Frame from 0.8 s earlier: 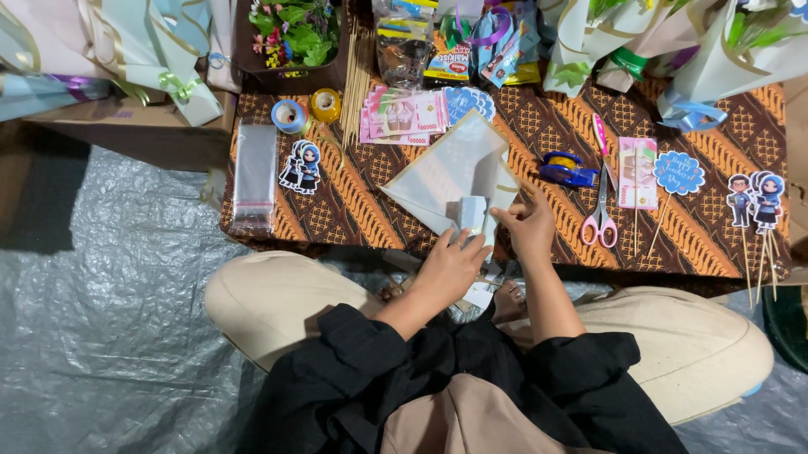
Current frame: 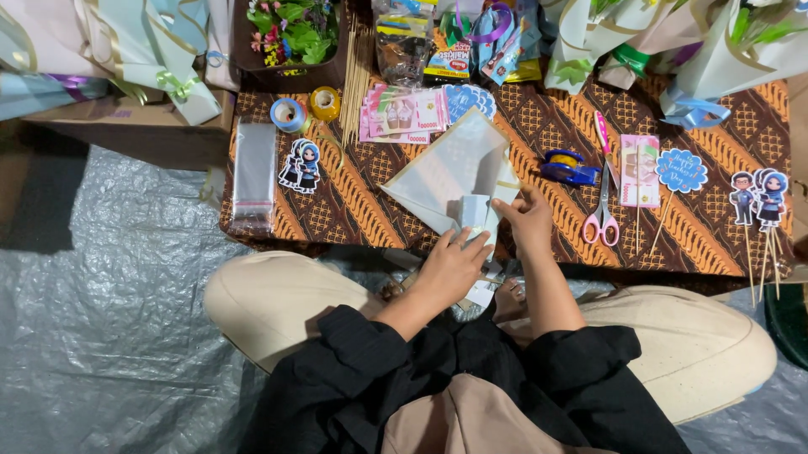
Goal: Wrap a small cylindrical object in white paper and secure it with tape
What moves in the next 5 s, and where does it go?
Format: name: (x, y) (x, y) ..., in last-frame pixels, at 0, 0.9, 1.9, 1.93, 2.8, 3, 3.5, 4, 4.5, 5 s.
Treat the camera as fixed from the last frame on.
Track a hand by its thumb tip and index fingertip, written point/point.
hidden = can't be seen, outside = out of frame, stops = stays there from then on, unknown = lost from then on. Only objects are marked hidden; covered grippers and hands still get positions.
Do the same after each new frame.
left hand: (479, 272)/(490, 245) (476, 272)/(489, 245) (478, 267)/(490, 245) (478, 266)/(490, 244) (480, 263)/(490, 245) (479, 262)/(490, 245) (479, 262)/(495, 241) (480, 273)/(488, 241) (484, 238)/(484, 234) (491, 232)/(474, 244)
right hand: (492, 199)/(510, 186) (493, 206)/(502, 207) (491, 207)/(503, 212) (491, 207)/(503, 212) (487, 209)/(497, 205) stops

